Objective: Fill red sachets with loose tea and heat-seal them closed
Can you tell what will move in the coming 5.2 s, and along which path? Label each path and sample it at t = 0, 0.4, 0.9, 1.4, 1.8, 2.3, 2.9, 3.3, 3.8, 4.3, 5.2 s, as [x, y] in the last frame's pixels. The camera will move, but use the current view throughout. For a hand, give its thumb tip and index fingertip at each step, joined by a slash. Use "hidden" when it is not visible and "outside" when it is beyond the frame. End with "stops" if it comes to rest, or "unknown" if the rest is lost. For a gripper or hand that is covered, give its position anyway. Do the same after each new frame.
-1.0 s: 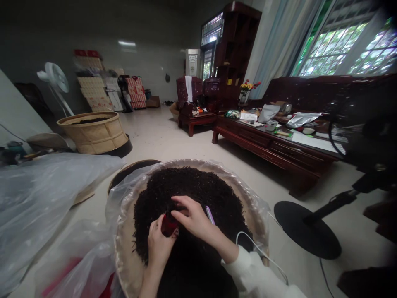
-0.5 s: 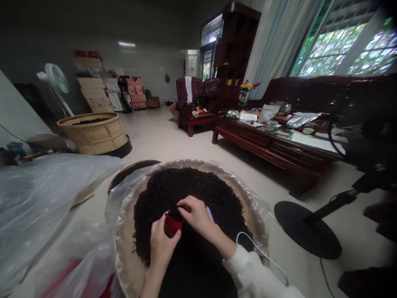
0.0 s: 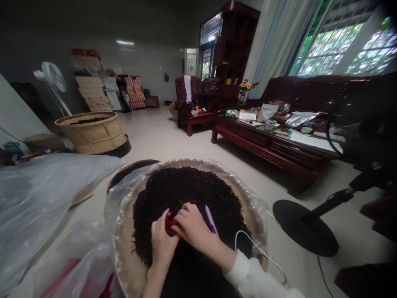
red tea sachet with gold label: [171, 225] [176, 224] [178, 225] [182, 237] [183, 235] [185, 241] [189, 242] [187, 239] [183, 232] [189, 236] [179, 232]
left hand: [175, 226]/[168, 211] [179, 233]/[171, 217] [183, 233]/[181, 227] [187, 233]/[186, 228] [191, 238]/[187, 230] [192, 244]/[191, 231] [196, 254]/[193, 239] [191, 254]/[190, 235] [185, 237]/[179, 217] [184, 245]/[184, 219] [183, 232]/[173, 216]
right hand: [172, 228]/[175, 226] [185, 212]/[186, 214] [180, 226]/[182, 218] [182, 225]/[184, 222] [182, 231]/[181, 232] [185, 230]/[188, 235] [182, 217]/[193, 222] [184, 212]/[194, 219] [188, 213]/[189, 218] [196, 235]/[191, 236] [191, 205]/[189, 197]

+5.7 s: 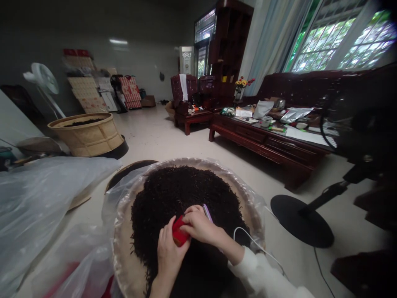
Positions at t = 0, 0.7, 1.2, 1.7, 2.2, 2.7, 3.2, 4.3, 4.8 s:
red tea sachet with gold label: [180, 232] [182, 244] [180, 241] [179, 239] [186, 248] [186, 250] stops
purple handheld heat sealer: [208, 214] [208, 214] [208, 228] [207, 220] [193, 227] [190, 227] [190, 225] [192, 227] [194, 224]
left hand: [185, 233]/[174, 217] [179, 225]/[177, 224] [185, 229]/[183, 225] [184, 228]/[181, 225] [194, 237]/[191, 229] [193, 235]/[190, 230] [193, 235]/[190, 232] [184, 225]/[185, 222] [194, 238]/[191, 232]
right hand: [181, 228]/[185, 234] [183, 224]/[185, 226] [196, 218]/[198, 202] [204, 223]/[204, 208] [193, 237]/[185, 223] [191, 232]/[183, 226] [190, 232]/[183, 224] [190, 232]/[183, 225] [194, 227]/[187, 220]

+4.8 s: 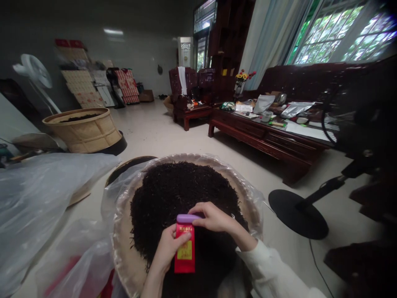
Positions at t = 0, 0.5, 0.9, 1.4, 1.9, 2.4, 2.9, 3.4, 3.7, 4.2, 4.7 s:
red tea sachet with gold label: [184, 248] [184, 249] [183, 250] [182, 250] [181, 248] [178, 244] [180, 250] [114, 274] hidden hidden hidden
purple handheld heat sealer: [192, 219] [192, 220] [190, 222] [190, 222] [187, 219] [193, 216] [209, 229] stops
left hand: [193, 233]/[190, 227] [182, 219]/[184, 216] [181, 219]/[183, 215] [181, 219]/[183, 216] [184, 223]/[183, 217] [180, 220]/[179, 220] [180, 222]/[181, 231] [155, 224]/[169, 222] [162, 222]/[165, 216] [166, 216]/[165, 210] [174, 220]/[165, 205]
right hand: [193, 222]/[186, 216] [192, 227]/[185, 220] [191, 227]/[184, 220] [191, 227]/[183, 221] [189, 224]/[183, 218] [189, 213]/[187, 206] [184, 226]/[185, 230] [154, 243]/[152, 229] [187, 196]/[191, 183] [170, 221]/[171, 193] [171, 205]/[169, 195]

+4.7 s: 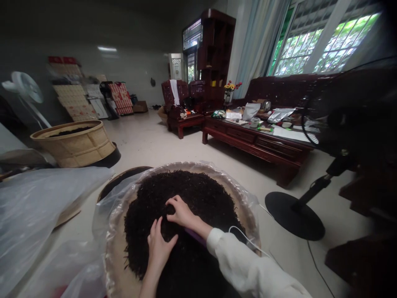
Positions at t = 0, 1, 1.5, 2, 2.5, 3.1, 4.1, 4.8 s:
purple handheld heat sealer: [195, 235] [195, 235] [207, 235] [224, 225] stops
heap of dark loose tea leaves: [180, 226] [181, 229] [180, 235] [182, 241] [182, 240] [182, 242] [183, 239] [181, 238]
left hand: [171, 233]/[161, 218] [171, 212]/[167, 199] [183, 285]/[167, 239] [187, 288]/[173, 247] [179, 285]/[155, 251] [177, 261]/[155, 243] [156, 234]/[142, 234] [157, 228]/[148, 228]
right hand: [167, 217]/[164, 206] [178, 210]/[174, 193] [205, 246]/[202, 223] [218, 283]/[208, 233] outside/[202, 246] [196, 285]/[197, 231] [190, 250]/[192, 208] [181, 241]/[194, 206]

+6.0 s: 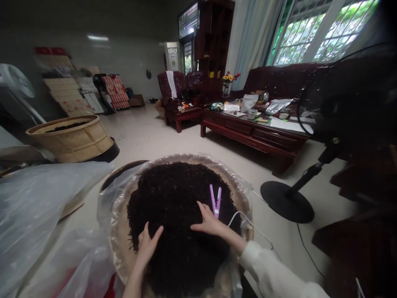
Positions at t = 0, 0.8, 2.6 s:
left hand: [159, 224]/[146, 220] [170, 217]/[160, 212] [154, 201]/[152, 196]
right hand: [191, 227]/[197, 200] [179, 217]/[188, 195] [190, 191]/[187, 183]

